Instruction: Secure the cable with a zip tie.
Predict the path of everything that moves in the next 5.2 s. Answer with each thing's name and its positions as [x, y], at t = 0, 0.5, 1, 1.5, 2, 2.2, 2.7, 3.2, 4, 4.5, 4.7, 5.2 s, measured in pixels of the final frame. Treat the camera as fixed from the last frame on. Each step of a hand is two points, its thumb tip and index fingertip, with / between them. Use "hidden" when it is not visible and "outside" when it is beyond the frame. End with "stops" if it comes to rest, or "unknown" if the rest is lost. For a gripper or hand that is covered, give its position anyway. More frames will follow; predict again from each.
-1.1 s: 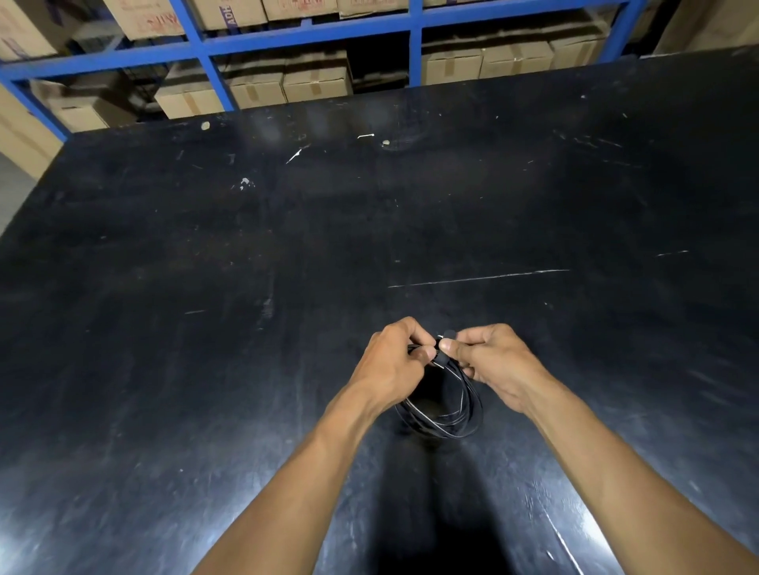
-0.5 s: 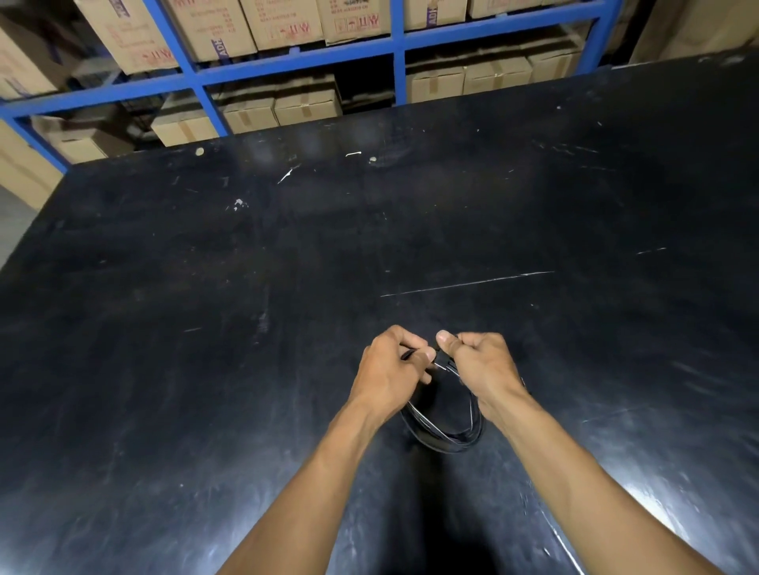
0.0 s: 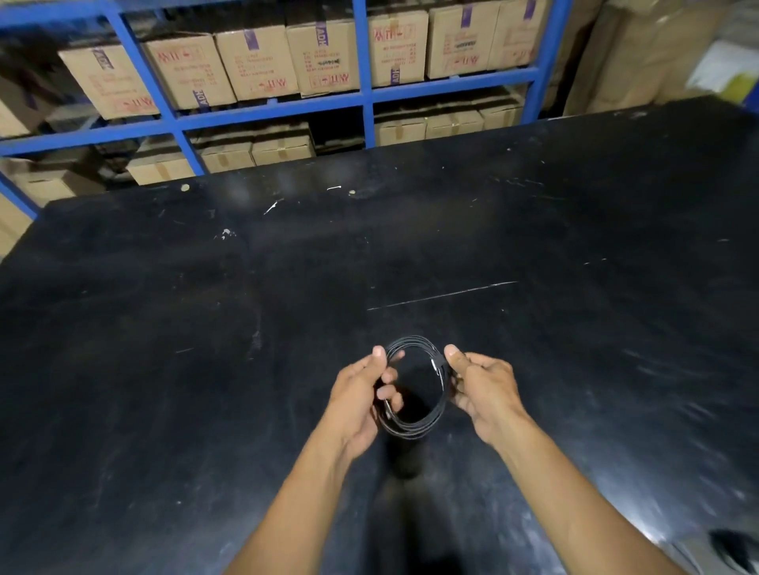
coiled black cable: [412, 387] [415, 430] [424, 396] [426, 387] [423, 389] [422, 393] [412, 394] [404, 381] [406, 396] [412, 397] [415, 397] [413, 391]
black cable tie with metal buckle: hidden [478, 393] [502, 380] [498, 382] [480, 367] [438, 396] [412, 360] [400, 341] [407, 357] [411, 359] [412, 357] [416, 354]
left hand: [386, 349]/[405, 358] [408, 395]/[413, 410] [392, 367]/[399, 373] [400, 360]/[402, 362] [394, 361]/[398, 365] [387, 368]/[401, 366] [387, 356]/[396, 364] [387, 344]/[386, 336] [397, 356]/[381, 339] [397, 360]/[404, 364] [396, 359]/[400, 363] [408, 356]/[403, 351]
right hand: [442, 349]/[440, 364] [446, 403]/[440, 402] [504, 383]/[502, 377] [509, 398]/[497, 401] [462, 380]/[460, 369] [444, 402]/[434, 397] [421, 373]/[416, 371] [419, 361]/[411, 346] [421, 354]/[413, 355] [425, 355]/[417, 355] [427, 351]/[416, 353] [430, 353]/[426, 354]

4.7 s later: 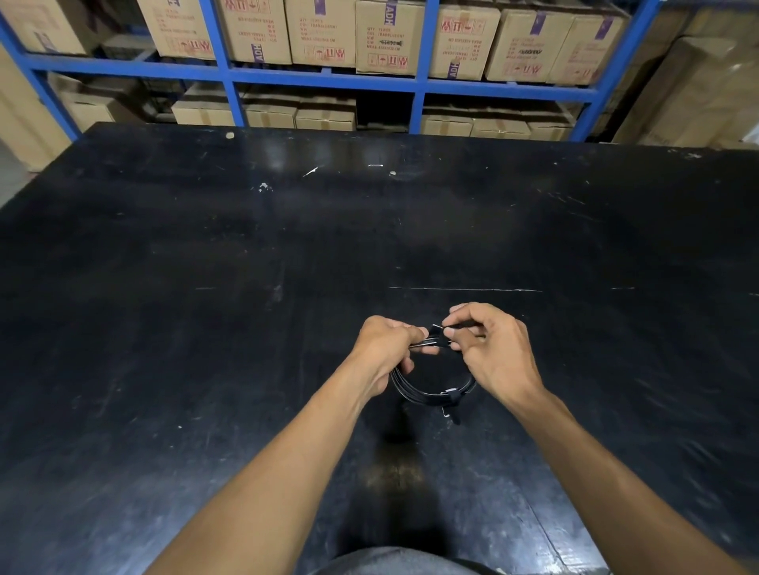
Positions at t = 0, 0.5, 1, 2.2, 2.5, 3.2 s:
coiled black cable: [433, 372] [432, 365] [434, 372] [357, 349] [356, 307] [351, 265]
black cable tie with metal buckle: [438, 333] [442, 331] [450, 333] [362, 311] [356, 275] [352, 242]
left hand: [420, 333]/[422, 338] [434, 331]/[430, 325] [431, 327]/[416, 318] [318, 331]/[325, 331] [321, 298]/[325, 294] [327, 267]/[325, 261]
right hand: [454, 331]/[445, 328] [456, 333]/[452, 332] [445, 335]/[445, 343] [393, 334]/[382, 345] [392, 301]/[387, 298] [379, 269]/[379, 263]

